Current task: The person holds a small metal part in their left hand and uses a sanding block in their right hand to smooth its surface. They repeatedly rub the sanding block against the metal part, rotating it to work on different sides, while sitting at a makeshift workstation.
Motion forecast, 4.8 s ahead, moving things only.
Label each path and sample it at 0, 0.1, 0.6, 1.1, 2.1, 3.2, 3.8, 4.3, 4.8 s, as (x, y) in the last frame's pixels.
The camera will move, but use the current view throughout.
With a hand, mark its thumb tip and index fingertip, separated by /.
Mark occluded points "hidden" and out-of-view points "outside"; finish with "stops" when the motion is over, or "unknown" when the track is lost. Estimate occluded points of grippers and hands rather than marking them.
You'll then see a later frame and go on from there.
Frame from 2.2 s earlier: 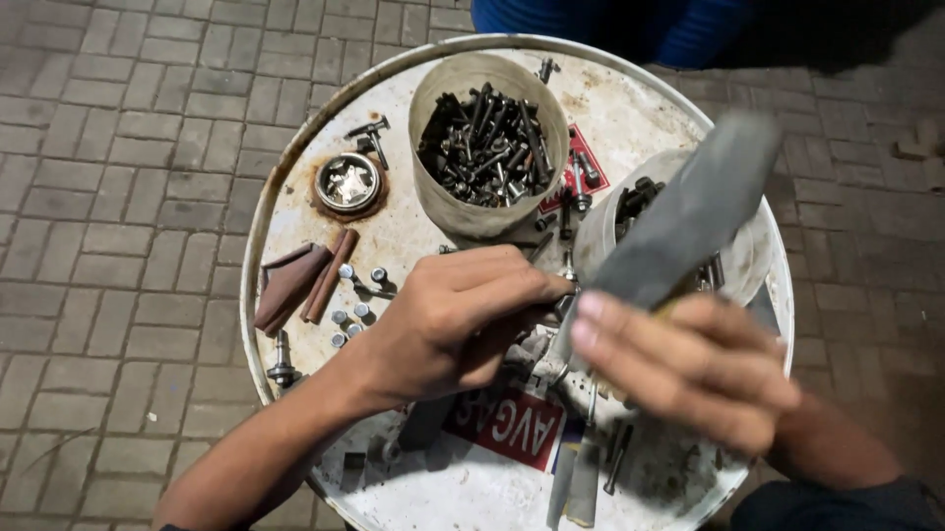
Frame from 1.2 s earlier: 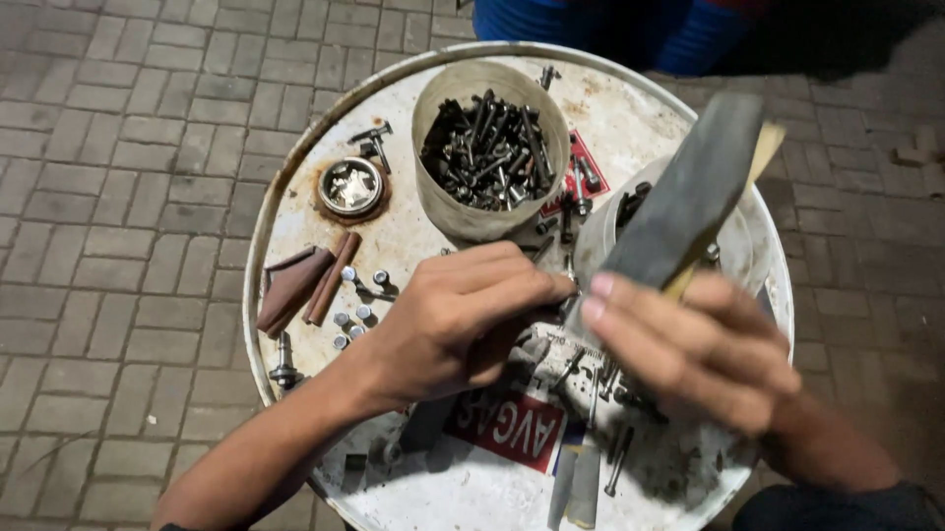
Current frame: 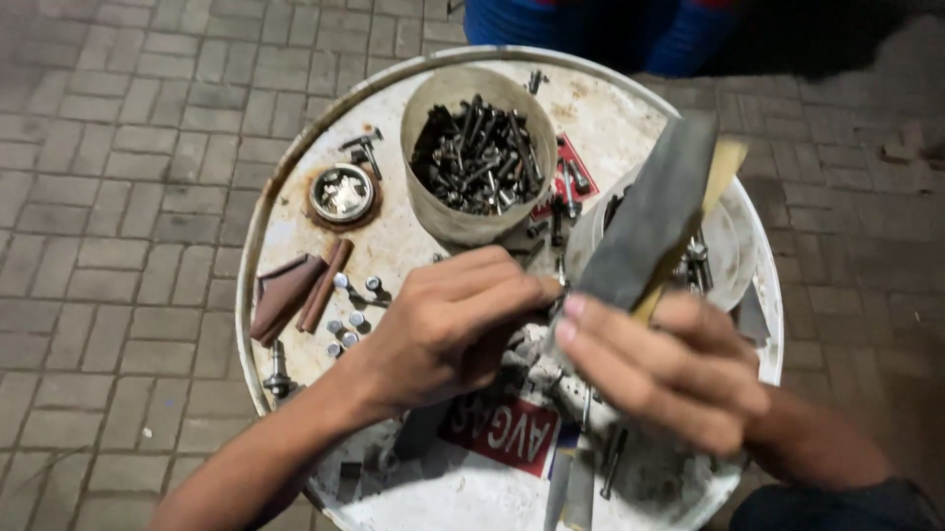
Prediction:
folded gray sandpaper with yellow backing: (650, 229) (662, 211) (663, 212) (651, 221) (666, 213) (663, 236) (703, 172) (652, 214) (586, 300)
small steel hex bolt: (557, 304) (557, 308) (552, 306) (547, 300) hidden hidden (547, 301) (538, 296) (538, 289)
left hand: (521, 299)/(557, 292) (515, 301)/(558, 290) (517, 298)/(555, 286) (512, 290)/(545, 275) (519, 290)/(543, 278) (524, 296)/(548, 296) (531, 307)/(543, 284) (520, 297)/(543, 280) (528, 292)/(546, 273)
right hand: (565, 342)/(562, 347) (575, 325)/(576, 316) (576, 330)/(570, 331) (560, 341)/(558, 340) (566, 305)/(571, 310) (592, 313)/(547, 334) (656, 344)/(664, 255) (683, 252)/(696, 223) (581, 355)/(604, 285)

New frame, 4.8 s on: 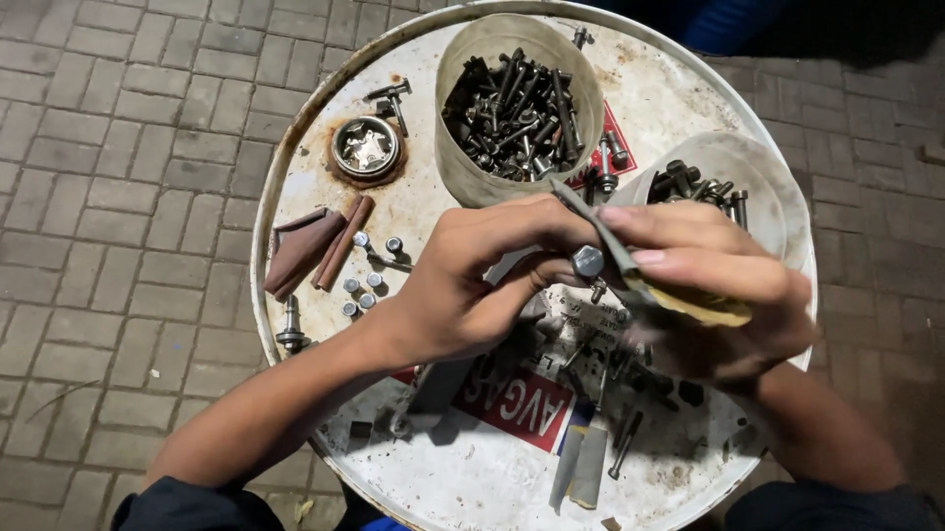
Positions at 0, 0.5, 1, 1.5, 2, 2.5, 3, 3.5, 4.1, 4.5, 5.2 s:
folded gray sandpaper with yellow backing: (638, 277) (639, 224) (667, 229) (677, 230) (687, 235) (679, 231) (703, 225) (703, 215) (666, 260) (708, 207) (727, 194)
left hand: (577, 263)/(598, 244) (583, 285)/(590, 236) (574, 277)/(583, 236) (572, 276)/(586, 242) (575, 278)/(593, 248) (577, 278)/(589, 255) (586, 280)/(594, 267) (597, 291)/(595, 265) (594, 285)/(573, 279) (594, 290)/(567, 279) (585, 280)/(595, 252)
right hand: (625, 335)/(661, 262) (572, 302)/(577, 295) (564, 335)/(577, 313) (568, 326)/(580, 311) (590, 328)/(604, 323) (580, 321)/(591, 316) (595, 312)/(605, 303) (608, 279)/(614, 283) (570, 340)/(573, 323) (609, 267)/(617, 271) (608, 253)/(614, 256)

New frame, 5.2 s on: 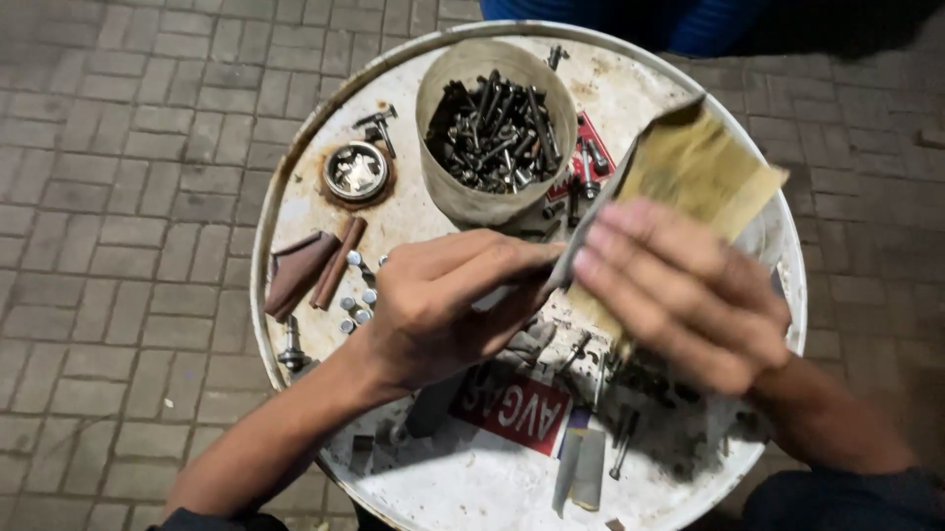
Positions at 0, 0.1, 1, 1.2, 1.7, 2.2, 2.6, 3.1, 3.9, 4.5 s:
folded gray sandpaper with yellow backing: (679, 195) (647, 230) (679, 201) (677, 203) (673, 201) (668, 213) (694, 196) (631, 218) (669, 207) (660, 224)
left hand: (556, 284)/(561, 256) (548, 280)/(558, 249) (556, 279)/(563, 257) (559, 283)/(564, 261) (551, 282)/(559, 259) (563, 296)/(562, 275) (558, 296)/(561, 268) (532, 284)/(549, 255) (544, 284)/(554, 268) (536, 286)/(547, 248)
right hand: (577, 257)/(581, 259) (549, 309)/(557, 313) (572, 285)/(583, 275) (573, 284)/(582, 276) (582, 274)/(579, 264) (572, 300)/(587, 291) (598, 276)/(618, 280) (563, 332)/(573, 311) (574, 301)/(585, 286) (545, 323)/(556, 316)

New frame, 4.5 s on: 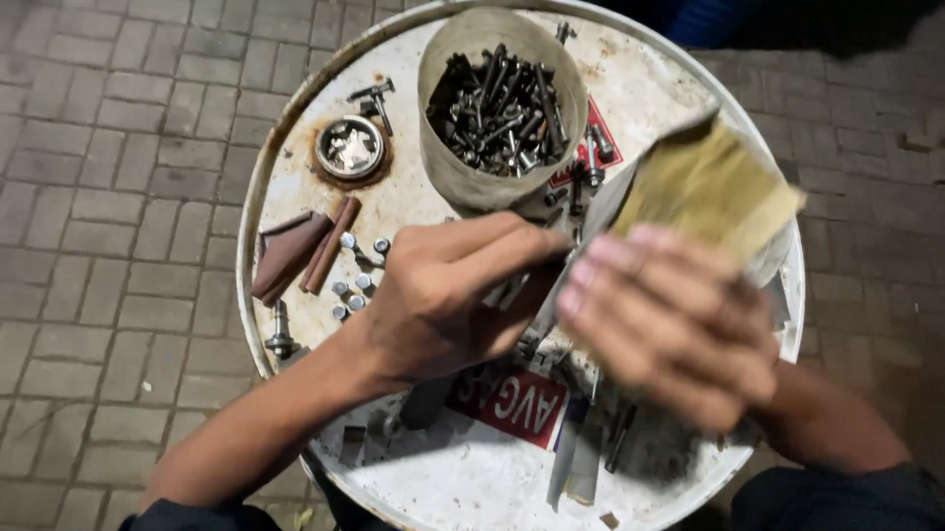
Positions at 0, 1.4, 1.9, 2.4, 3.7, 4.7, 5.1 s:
folded gray sandpaper with yellow backing: (682, 215) (698, 212) (687, 237) (612, 257) (653, 185) (613, 246) (627, 253)
small steel hex bolt: hidden (576, 274) (578, 272) (567, 252) (573, 249) (556, 218) (556, 218)
left hand: (549, 276)/(563, 237) (568, 298)/(562, 283) (569, 286)/(580, 262) (562, 270)/(572, 232) (552, 247)/(569, 237) (531, 228)/(553, 201) (530, 232)/(554, 200)
right hand: (556, 315)/(568, 308) (584, 316)/(599, 306) (677, 209)/(662, 188) (591, 257)/(593, 241) (592, 253)/(579, 244) (573, 223)/(569, 217) (593, 222)/(573, 218)

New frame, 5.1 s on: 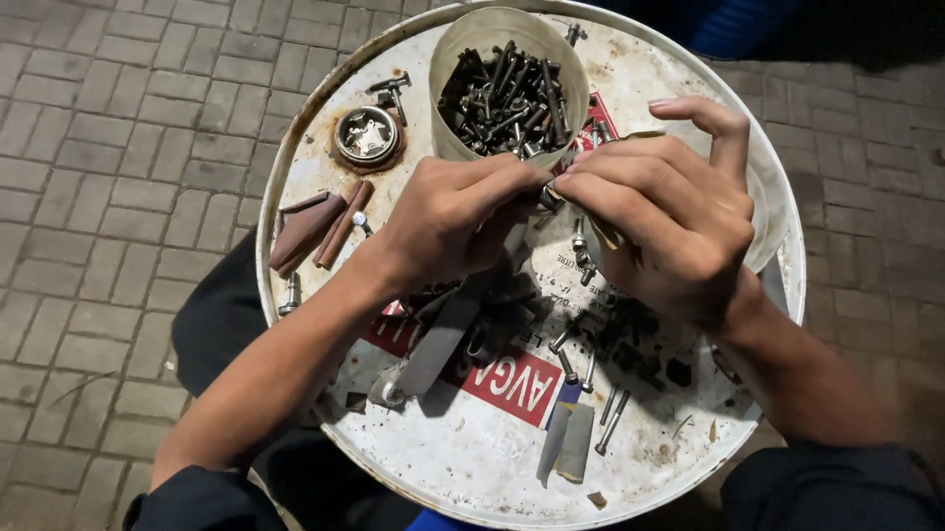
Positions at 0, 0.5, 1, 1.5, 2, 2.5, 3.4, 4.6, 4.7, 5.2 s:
folded gray sandpaper with yellow backing: (605, 218) (608, 219) (610, 222) (613, 223) (621, 213) (637, 176) (659, 156) (662, 159) (662, 156) (659, 147)
right hand: (573, 187)/(558, 186) (582, 188)/(560, 180) (583, 188)/(561, 187) (586, 182)/(562, 183) (599, 209)/(561, 188) (561, 244)/(544, 245) (581, 225)/(566, 225) (589, 225)/(559, 213) (591, 224)/(559, 213) (582, 199)/(561, 203)

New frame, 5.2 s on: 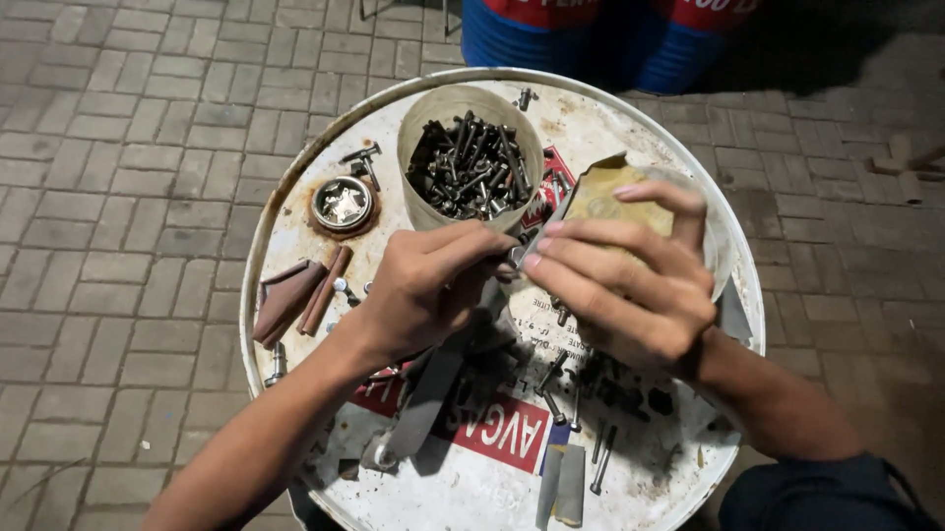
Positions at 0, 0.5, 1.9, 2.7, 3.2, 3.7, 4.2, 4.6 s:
folded gray sandpaper with yellow backing: (602, 215) (626, 223) (603, 224) (609, 231) (608, 238) (613, 213) (605, 195) (606, 200)
small steel hex bolt: (514, 260) (523, 283) (524, 285) (527, 279) (528, 283) (526, 272) (522, 263) (529, 276)
left hand: (508, 273)/(514, 248) (512, 280)/(523, 270) (517, 282)/(528, 268) (503, 272)/(528, 271) (514, 280)/(529, 271) (519, 277)/(526, 262) stops
right hand: (541, 265)/(524, 269) (581, 287)/(566, 293) (547, 291)/(525, 281) (547, 304)/(529, 302) (542, 313)/(526, 314) (566, 278)/(531, 268) (562, 261)/(528, 254) (560, 269)/(531, 255)

